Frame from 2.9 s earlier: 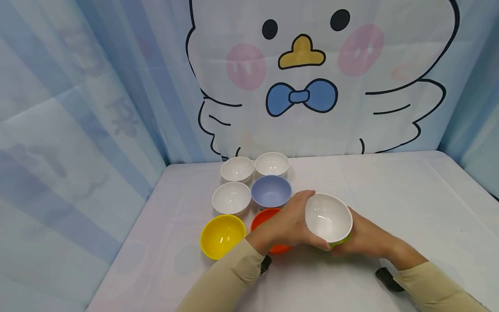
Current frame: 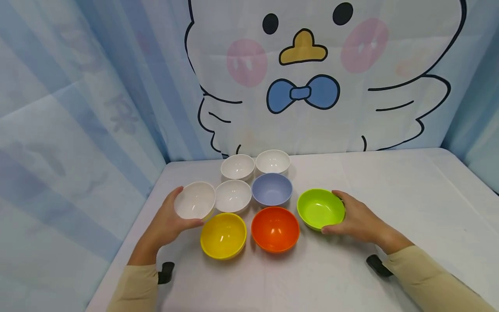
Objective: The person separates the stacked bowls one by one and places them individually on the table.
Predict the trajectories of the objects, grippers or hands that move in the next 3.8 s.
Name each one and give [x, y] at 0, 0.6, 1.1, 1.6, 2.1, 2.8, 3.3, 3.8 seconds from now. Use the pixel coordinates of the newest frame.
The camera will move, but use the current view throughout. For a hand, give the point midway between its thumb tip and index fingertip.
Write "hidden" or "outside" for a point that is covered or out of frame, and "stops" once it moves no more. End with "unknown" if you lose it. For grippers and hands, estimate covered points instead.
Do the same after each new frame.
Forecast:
white bowl: [195, 201] [189, 208] [190, 213] [195, 214] [198, 215] stops
yellow bowl: [224, 237] [224, 237] [224, 237] [224, 237] [227, 239] [227, 242] [226, 246] [225, 247]
orange bowl: [275, 230] [275, 230] [275, 230] [275, 230] [275, 230] [275, 231] [275, 238] [274, 240]
left hand: [196, 201] [189, 208] [190, 212] [195, 214] [199, 216] stops

